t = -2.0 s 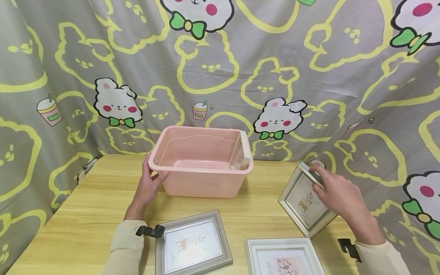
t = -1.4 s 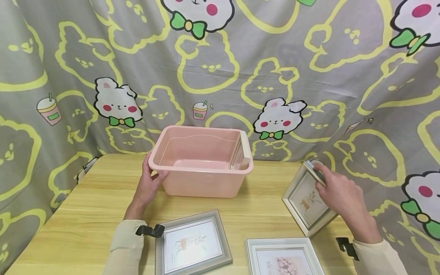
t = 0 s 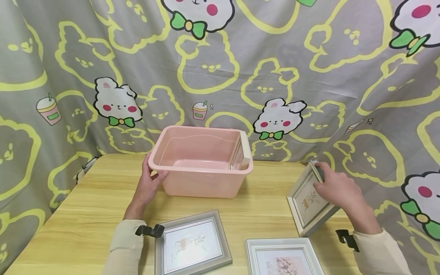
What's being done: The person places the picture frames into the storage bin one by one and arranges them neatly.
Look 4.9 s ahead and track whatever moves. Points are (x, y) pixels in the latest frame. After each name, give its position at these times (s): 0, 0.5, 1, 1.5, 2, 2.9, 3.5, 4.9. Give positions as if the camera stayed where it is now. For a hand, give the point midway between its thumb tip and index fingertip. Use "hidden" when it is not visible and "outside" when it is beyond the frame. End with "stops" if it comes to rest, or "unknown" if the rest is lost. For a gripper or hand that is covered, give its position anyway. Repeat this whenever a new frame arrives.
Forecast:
cream and blue picture frame with deer print: (311, 199) (307, 197) (304, 186) (301, 176) (293, 165) (289, 151) (288, 145) (268, 136)
right hand: (319, 173) (315, 168) (317, 159) (314, 151) (311, 139) (312, 126) (312, 121) (294, 114)

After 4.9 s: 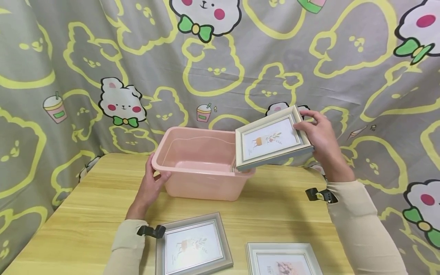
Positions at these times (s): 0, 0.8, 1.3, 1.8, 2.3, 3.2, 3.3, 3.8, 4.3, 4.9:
cream and blue picture frame with deer print: (272, 139) (263, 138) (260, 139) (255, 139) (248, 141) (242, 145) (241, 145) (241, 148) (238, 150) (236, 153)
right hand: (299, 118) (288, 118) (284, 118) (277, 118) (264, 119) (254, 125) (254, 126) (251, 128) (248, 131) (246, 134)

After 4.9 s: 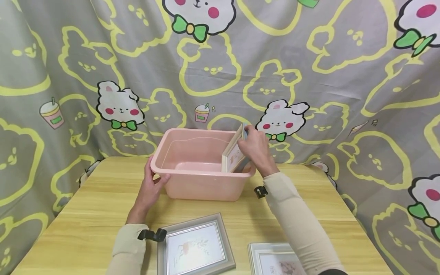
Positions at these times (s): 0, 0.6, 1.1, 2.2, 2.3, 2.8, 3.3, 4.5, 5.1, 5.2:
right hand: (245, 134) (243, 137) (240, 139) (240, 142) (240, 142) (234, 147) (235, 158) (251, 201) (265, 226) (268, 227)

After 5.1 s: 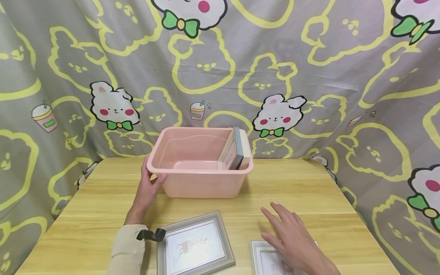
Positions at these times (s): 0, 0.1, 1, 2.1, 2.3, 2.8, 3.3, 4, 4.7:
white picture frame with pink flower print: (276, 264) (276, 264) (276, 264) (287, 262) (289, 262) (290, 261) (292, 259) (293, 259) (297, 251)
right hand: (263, 223) (266, 224) (291, 253) unknown

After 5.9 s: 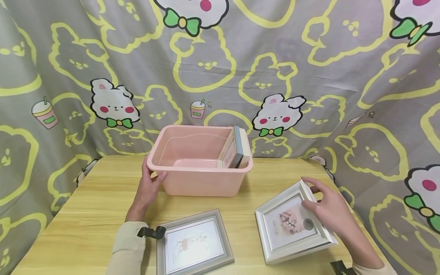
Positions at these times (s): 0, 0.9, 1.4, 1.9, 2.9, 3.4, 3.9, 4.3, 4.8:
white picture frame with pink flower print: (293, 222) (292, 204) (286, 187) (283, 175) (285, 150) (285, 138) (281, 127) (273, 124) (260, 125)
right hand: (304, 190) (300, 171) (295, 156) (291, 144) (293, 114) (296, 101) (298, 92) (292, 91) (281, 95)

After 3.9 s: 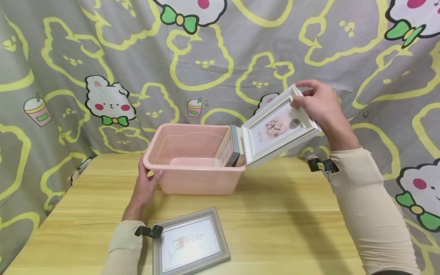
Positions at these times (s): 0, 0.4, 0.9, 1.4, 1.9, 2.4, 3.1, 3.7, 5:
white picture frame with pink flower print: (278, 126) (270, 123) (257, 124) (250, 127) (245, 131) (241, 133) (232, 137) (228, 141) (222, 149)
right hand: (295, 91) (290, 91) (278, 94) (270, 100) (264, 101) (256, 103) (243, 108) (237, 113) (230, 125)

